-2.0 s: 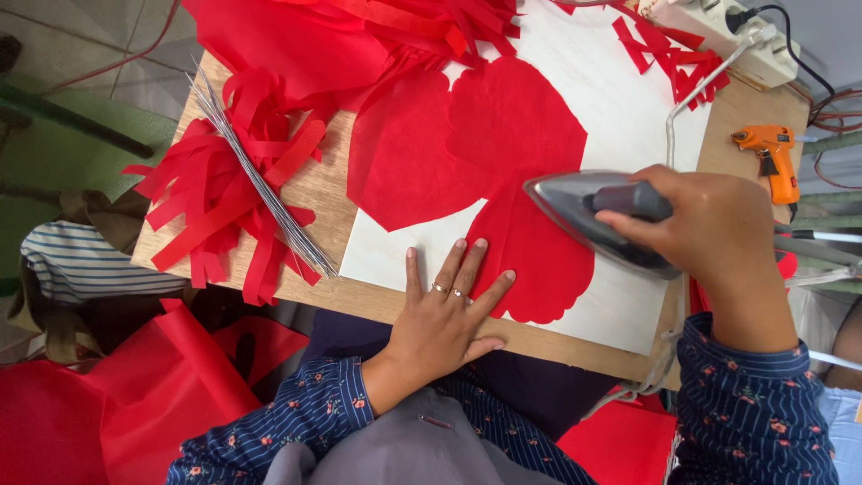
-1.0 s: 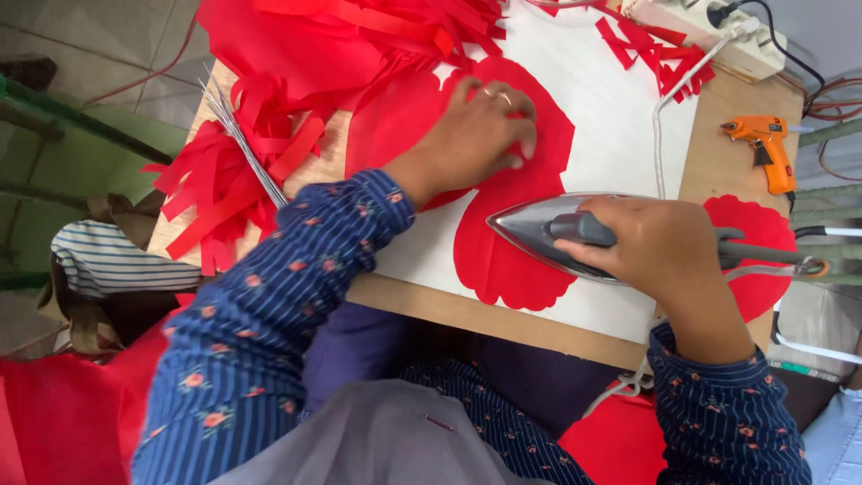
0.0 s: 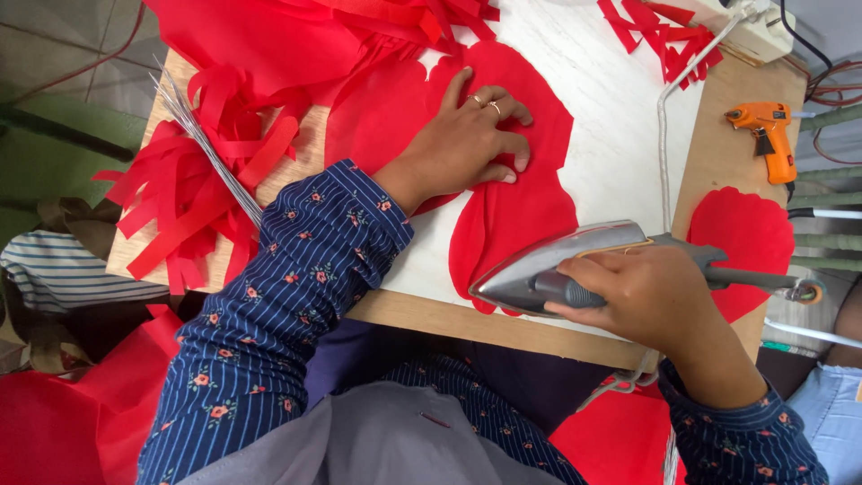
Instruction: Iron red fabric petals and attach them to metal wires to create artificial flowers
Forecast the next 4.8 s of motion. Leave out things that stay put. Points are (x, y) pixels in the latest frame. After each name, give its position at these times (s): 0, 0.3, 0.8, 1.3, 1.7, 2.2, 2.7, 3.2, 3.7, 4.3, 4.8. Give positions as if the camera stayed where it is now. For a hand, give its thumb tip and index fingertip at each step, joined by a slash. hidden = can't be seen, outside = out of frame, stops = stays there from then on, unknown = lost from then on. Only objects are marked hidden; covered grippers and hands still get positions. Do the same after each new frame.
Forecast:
grey and steel clothes iron: (572, 276) (582, 280) (695, 250) (593, 284) (621, 308) (606, 288) (576, 237) (563, 238) (576, 285) (596, 266) (625, 283)
red scalloped fabric petal: (512, 242) (512, 241) (515, 231) (506, 237) (503, 251) (556, 197) (555, 176) (548, 174) (553, 187) stops
red scalloped fabric petal: (509, 108) (508, 105) (453, 119) (441, 108) (459, 107) stops
red scalloped fabric petal: (374, 124) (374, 124) (366, 151) (360, 120) stops
left hand: (513, 175)/(516, 166) (506, 178)/(512, 167) (479, 260)/(485, 183) (544, 185)/(569, 170) (533, 220)/(546, 195) (567, 157)/(576, 120) (567, 150)/(579, 127) (558, 146)/(564, 145) (562, 143)/(572, 143) (558, 142)/(580, 148) (543, 169)/(575, 149)
right hand: (551, 303)/(570, 269) (570, 307)/(587, 270) (704, 243)/(744, 227) (572, 304)/(597, 273) (602, 332)/(627, 305) (583, 307)/(615, 279) (553, 246)/(576, 218) (548, 253)/(571, 219) (563, 306)/(588, 273) (582, 278)/(605, 247) (626, 286)/(650, 259)

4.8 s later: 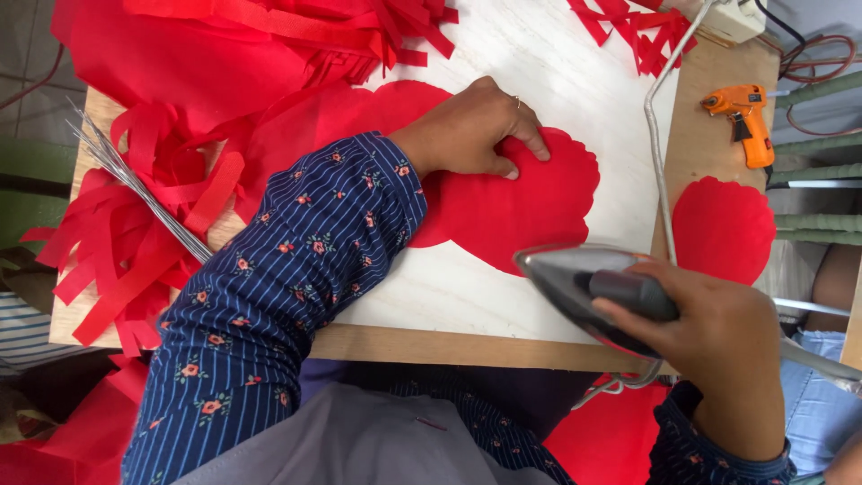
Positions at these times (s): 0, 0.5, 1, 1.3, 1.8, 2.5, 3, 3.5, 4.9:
grey and steel clothes iron: (606, 296) (622, 286) (640, 284) (617, 280) (664, 274) (655, 281) (613, 167) (584, 146) (613, 168)
red scalloped fabric petal: (525, 199) (519, 202) (531, 196) (521, 195) (520, 199) (517, 201) (514, 219) (502, 313) (550, 398)
left hand: (515, 179)/(546, 156) (503, 210)/(547, 155) (511, 236)/(509, 220) (470, 317)/(481, 246) (491, 335)/(502, 252) (495, 338)/(497, 259) (501, 340)/(515, 286) (479, 343)/(487, 335) (448, 383)/(436, 318)
right hand: (606, 299)/(630, 270) (620, 280)/(647, 251) (639, 279)/(673, 262) (612, 273)/(648, 254) (656, 260)/(701, 265) (651, 264)/(691, 266) (603, 140)/(655, 135) (557, 106)/(622, 86) (599, 454)/(591, 444)

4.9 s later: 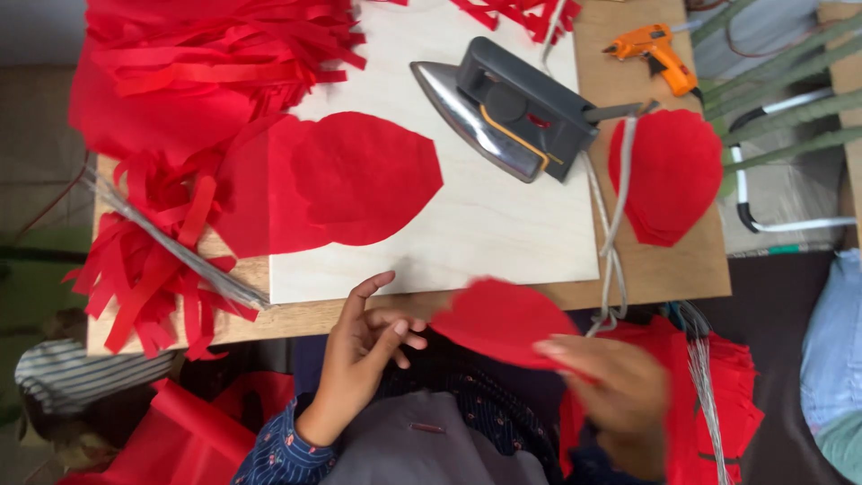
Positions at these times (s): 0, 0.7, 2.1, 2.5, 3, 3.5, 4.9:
grey and steel clothes iron: (508, 115) (508, 115) (542, 107) (483, 182) (504, 149) (457, 177) (533, 178)
red scalloped fabric petal: (505, 323) (765, 91) (656, 162) stops
red scalloped fabric petal: (366, 176) (366, 176) (456, 202) (451, 206) (452, 202) (446, 211) (433, 196)
red scalloped fabric petal: (267, 189) (267, 189) (350, 177) (351, 183) (347, 186) (344, 185) (321, 189)
left hand: (405, 323)/(389, 274) (396, 312)/(401, 287) (427, 274)/(420, 246) (425, 292)/(406, 244) (423, 295)/(400, 243) (425, 301)/(408, 243) (404, 236)/(370, 188)
right hand: (559, 363)/(546, 353) (811, 140)/(796, 120) (539, 75)/(571, 55) (471, 180)/(506, 151) (485, 134)/(537, 115) (454, 172)/(481, 147) (512, 154)/(560, 140)

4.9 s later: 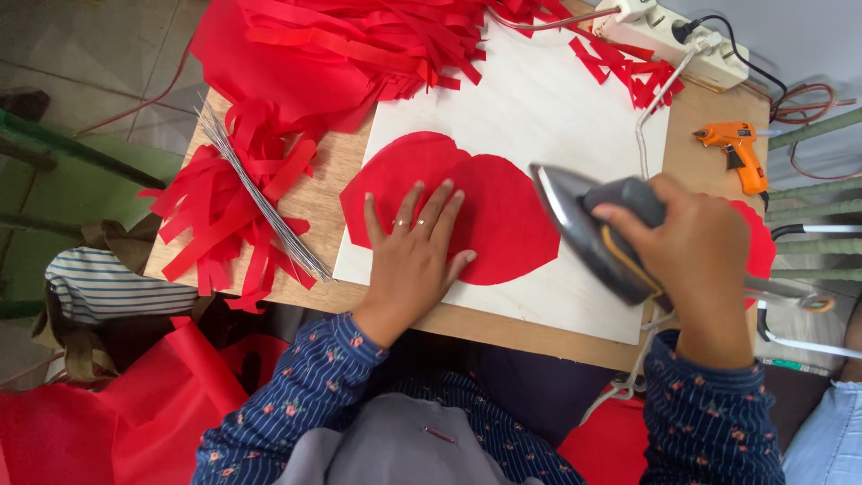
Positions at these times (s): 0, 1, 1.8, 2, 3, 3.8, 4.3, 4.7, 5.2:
grey and steel clothes iron: (609, 233) (656, 233) (675, 285) (670, 283) (499, 209) (567, 224) (533, 240) (563, 251) (588, 252)
red scalloped fabric petal: (496, 220) (509, 226) (495, 210) (444, 222) (436, 219) (441, 217) (438, 217) (442, 217) (437, 225)
red scalloped fabric petal: (397, 182) (410, 218) (417, 239) hidden hidden hidden hidden hidden hidden
left hand: (473, 252)/(457, 198) (465, 219)/(436, 192) (449, 181)/(453, 175) (392, 190)/(388, 186) (418, 261)/(392, 204) (403, 219)/(407, 176) (389, 202)/(409, 166) (391, 203)/(408, 165) (390, 199)/(400, 168)
right hand: (598, 206)/(646, 206) (664, 200)/(715, 232) (701, 282)/(721, 297) (694, 281)/(720, 291) (491, 187)/(527, 175) (555, 208)/(601, 202) (527, 248)/(563, 232) (564, 264)/(594, 244) (593, 263)/(626, 244)

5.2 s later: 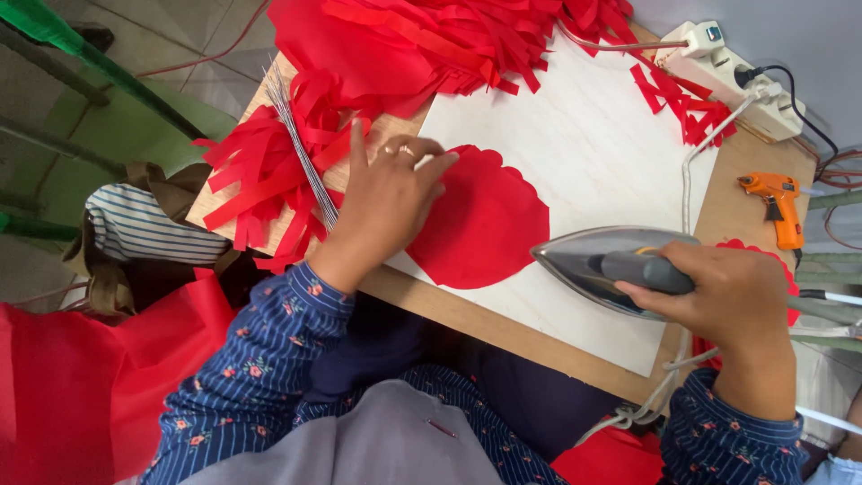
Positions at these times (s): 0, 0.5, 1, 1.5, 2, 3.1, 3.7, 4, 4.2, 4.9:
grey and steel clothes iron: (620, 272) (527, 240) (560, 281) (550, 238) (559, 261) (566, 259) (559, 240) (560, 255) (569, 271) (665, 223)
red scalloped fabric petal: (478, 218) (479, 211) (489, 214) (513, 186) (512, 188) (512, 188) (515, 187) (513, 190) (514, 193) (506, 193)
left hand: (436, 185)/(452, 156) (469, 190)/(495, 167) (472, 188)/(495, 159) (487, 169)/(497, 138) (487, 171)/(498, 133) (487, 174)/(499, 133) (494, 186)/(513, 151) (493, 186)/(512, 151) (493, 187)/(513, 152) (467, 169)/(453, 152)
right hand: (623, 284)/(660, 271) (516, 260)/(541, 227) (550, 313)/(571, 279) (545, 248)/(586, 234) (553, 281)/(585, 263) (568, 279)/(592, 256) (557, 257)/(581, 237) (560, 278)/(583, 252) (569, 297)/(594, 275) (666, 232)/(714, 257)

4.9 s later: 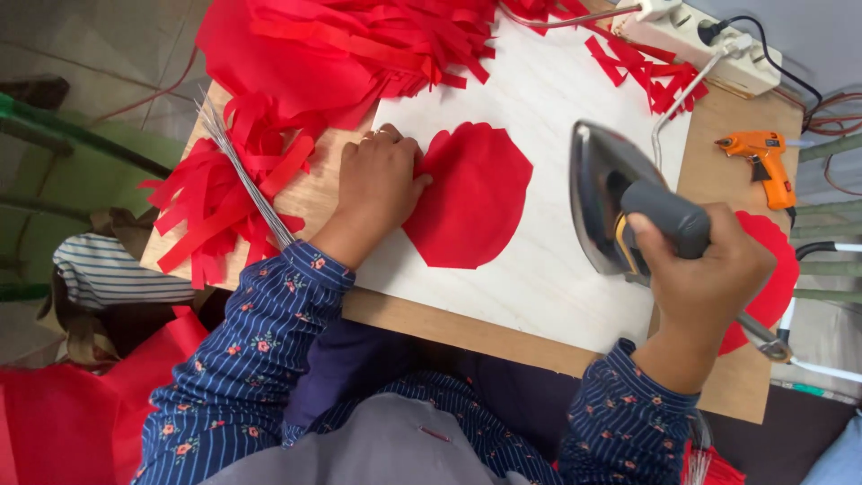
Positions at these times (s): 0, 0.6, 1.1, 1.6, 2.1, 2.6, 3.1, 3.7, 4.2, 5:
grey and steel clothes iron: (630, 209) (661, 202) (535, 204) (539, 206) (577, 229) (504, 245) (504, 261) (526, 285) (510, 260) (516, 244)
red scalloped fabric petal: (469, 195) (483, 164) (468, 232) (465, 230) (445, 200) (456, 185) (455, 193) stops
left hand: (425, 176)/(408, 160) (469, 210)/(483, 206) (439, 318)/(440, 272) (445, 316)/(437, 250) (398, 228)/(412, 187) (449, 173)/(474, 149) (447, 170)/(473, 144) (448, 171)/(474, 145) (447, 170)/(473, 144) (436, 156)/(460, 129)
right hand: (632, 219)/(685, 240) (685, 203)/(707, 229) (539, 199)/(582, 195) (533, 188)/(577, 183) (578, 226)/(623, 222) (492, 265)/(527, 241) (504, 285)/(528, 261) (527, 311)/(553, 289) (515, 281)/(535, 257) (514, 259)/(556, 243)

